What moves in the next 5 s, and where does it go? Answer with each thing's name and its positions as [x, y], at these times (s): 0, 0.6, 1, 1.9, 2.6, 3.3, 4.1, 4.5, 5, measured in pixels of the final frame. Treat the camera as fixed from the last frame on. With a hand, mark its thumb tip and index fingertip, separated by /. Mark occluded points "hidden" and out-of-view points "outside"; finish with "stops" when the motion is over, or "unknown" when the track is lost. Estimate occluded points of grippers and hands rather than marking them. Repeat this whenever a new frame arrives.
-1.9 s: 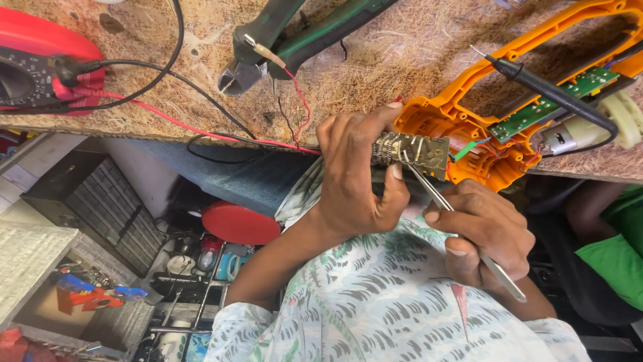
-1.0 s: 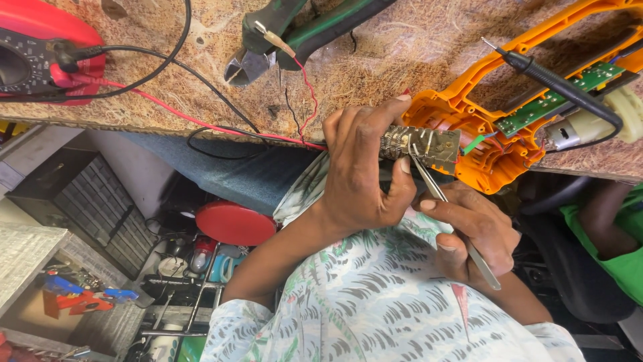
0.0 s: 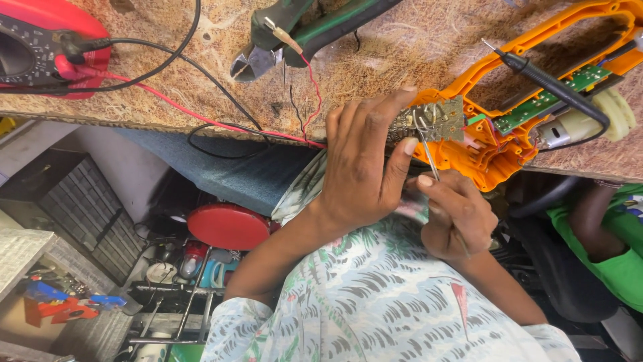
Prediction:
metal tweezers: [439, 183] [451, 188] [436, 184] [437, 185] [428, 180] [439, 180] [440, 181] [432, 179] [423, 175]
right hand: [438, 194]/[425, 182] [449, 201]/[435, 176] [434, 183]/[426, 175] [431, 195]/[420, 170] [426, 185]/[407, 172] [433, 196]/[422, 178] [437, 181]/[441, 152] [432, 165]/[422, 168] [419, 171]/[413, 179]

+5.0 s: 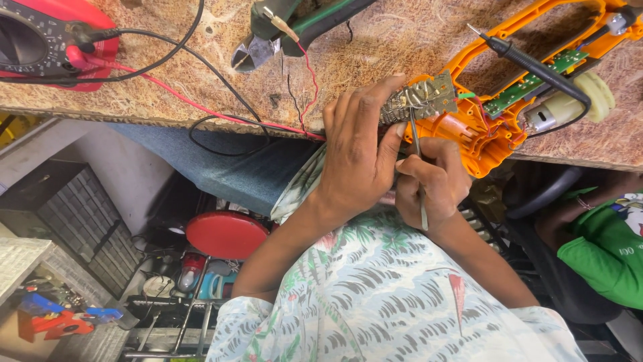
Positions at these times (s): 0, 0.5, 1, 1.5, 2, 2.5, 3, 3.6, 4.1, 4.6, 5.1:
coiled heating element: [406, 103] [406, 103] [403, 105] [390, 108] [387, 114] [397, 134] [404, 145] [425, 136] [428, 144] [436, 150] [447, 168]
metal tweezers: [418, 161] [431, 166] [451, 157] [454, 151] [460, 149] [495, 133] [515, 128] [528, 206] [475, 248] [457, 262] [499, 230]
left hand: [399, 123]/[401, 80] [402, 124]/[401, 82] [395, 129]/[392, 79] [346, 141]/[364, 87] [341, 140]/[338, 101] [363, 164]/[343, 121] [374, 182]/[364, 140] [396, 162]/[397, 151] [413, 180]/[411, 171] [414, 187]/[415, 176] [426, 211]/[415, 198]
right hand: [414, 158]/[408, 166] [431, 155]/[423, 165] [449, 149]/[448, 144] [447, 138]/[446, 130] [450, 131]/[447, 122] [474, 115]/[464, 109] [492, 105]/[481, 101] [514, 185]/[532, 168] [442, 220]/[449, 206] [439, 247]/[436, 219] [474, 213]/[457, 201]

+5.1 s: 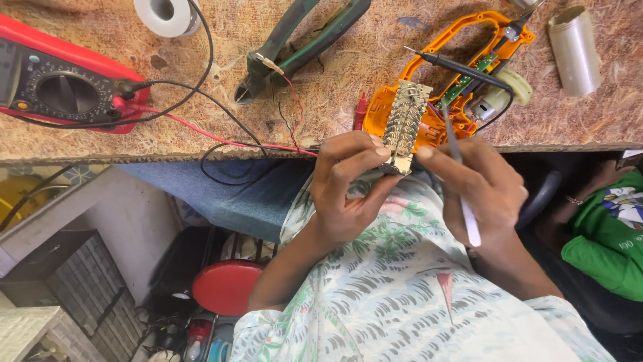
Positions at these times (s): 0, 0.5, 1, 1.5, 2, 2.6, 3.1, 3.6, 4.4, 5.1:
coiled heating element: [404, 127] [413, 126] [415, 130] [423, 132] [429, 132] [431, 135] [431, 132] [428, 136] [446, 149] [462, 143]
metal tweezers: [460, 173] [446, 170] [452, 166] [458, 175] [460, 172] [461, 175] [452, 166] [462, 157] [485, 168] [517, 148]
left hand: [398, 172]/[384, 154] [400, 176]/[387, 160] [410, 178]/[387, 161] [413, 181]/[386, 165] [416, 182]/[387, 168] [422, 185]/[386, 171] [402, 177]/[371, 162] [400, 185]/[369, 175] [433, 202]/[418, 201] [467, 184]/[452, 175]
right hand: [437, 164]/[421, 158] [411, 161]/[411, 169] [416, 162]/[419, 170] [422, 164]/[422, 175] [421, 163]/[422, 173] [424, 168]/[426, 177] [418, 163]/[417, 171] [415, 170]/[420, 151] [445, 189]/[444, 173] [494, 170]/[484, 150]

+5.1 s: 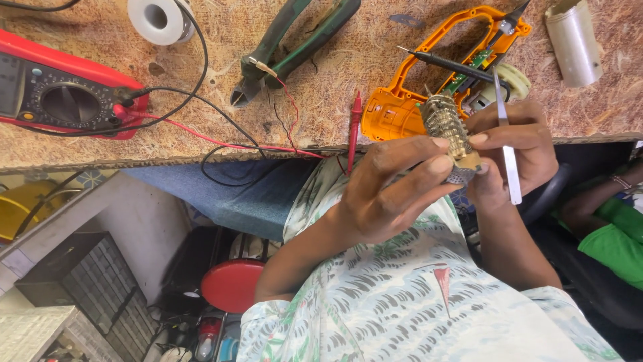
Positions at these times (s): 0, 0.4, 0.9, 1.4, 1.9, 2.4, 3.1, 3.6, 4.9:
coiled heating element: [449, 133] [456, 130] [453, 124] [401, 127] [366, 108] [349, 99] [350, 92] [338, 88] [338, 88]
metal tweezers: [506, 137] [510, 132] [508, 128] [460, 139] [452, 104] [341, 18] stops
red multimeter probe: [354, 132] [354, 132] [354, 132] [354, 132] [354, 132] [354, 132] [366, 170] [476, 162] [605, 135]
left hand: [458, 176]/[436, 167] [473, 171]/[462, 161] [476, 180]/[472, 161] [382, 166]/[358, 150] [324, 137]/[304, 120] [302, 117]/[299, 95] [314, 123]/[307, 102] [212, 143]/[209, 131] [333, 167]/[316, 178]
right hand: [485, 160]/[477, 140] [496, 157]/[490, 136] [500, 153]/[492, 133] [436, 161]/[438, 127] [452, 96]/[463, 93] [400, 62]/[394, 57] [352, 222]/[340, 220] [503, 225]/[458, 186] [642, 106]/[642, 119]

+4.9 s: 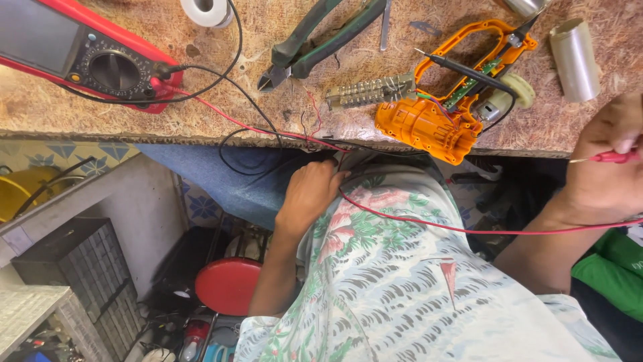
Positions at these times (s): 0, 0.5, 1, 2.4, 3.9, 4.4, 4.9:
red multimeter probe: [615, 157] [492, 90] [428, 191] [412, 171] [402, 168] [371, 198] [374, 178]
black multimeter probe: [467, 71] [467, 70] [386, 163] [301, 195] [146, 172] [287, 213] [294, 196]
left hand: [346, 172]/[329, 182] [369, 169]/[350, 169] [375, 160]/[380, 145] [341, 175]/[362, 171] [106, 183]/[87, 154] [306, 182]/[311, 176] [305, 173]/[310, 168]
right hand: outside [477, 87]/[485, 68] [393, 185]/[401, 162] [407, 176]/[400, 172] [398, 174]/[384, 160] [369, 207]/[349, 200] [364, 190]/[354, 178]

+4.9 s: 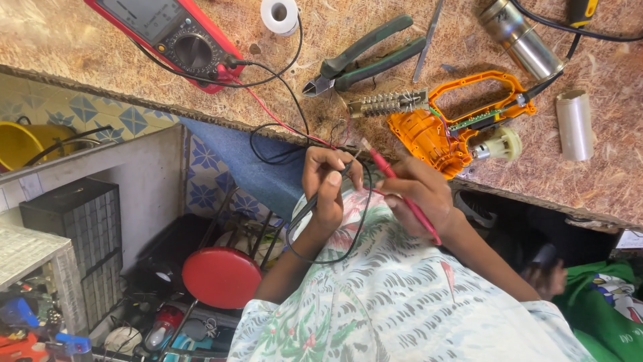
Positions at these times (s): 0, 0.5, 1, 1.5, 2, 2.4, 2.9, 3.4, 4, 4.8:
coiled heating element: [389, 105] [386, 114] [424, 122] [432, 145] [442, 140] [470, 142] [487, 150] [478, 151] [520, 138] [529, 130]
red multimeter probe: [401, 191] [403, 113] [459, 116] [464, 139] [476, 135] [488, 141] [506, 164] [488, 180] [550, 148] [554, 131]
black multimeter probe: [323, 191] [318, 153] [338, 158] [357, 182] [369, 193] [383, 194] [395, 197] [400, 195] [399, 196] [434, 194]
orange heat gun housing: [455, 118] [455, 118] [477, 108] [487, 90] [495, 91] [496, 88] [490, 88] [489, 88] [506, 74] [506, 74]
left hand: [335, 172]/[340, 169] [340, 128]/[334, 118] [375, 152]/[378, 144] [397, 179]/[396, 167] [416, 185]/[415, 174] [435, 188]/[433, 174] [450, 202]/[451, 188] [456, 198]/[455, 180] [442, 193]/[445, 180] [476, 192]/[487, 172]
right hand: [388, 201]/[379, 188] [384, 123]/[389, 102] [427, 134]/[445, 112] [434, 156]/[450, 142] [445, 150]/[467, 134] [458, 161]/[475, 143] [460, 197]/[491, 168] [456, 195]/[468, 185] [498, 154]/[549, 153] [506, 146]/[555, 132]

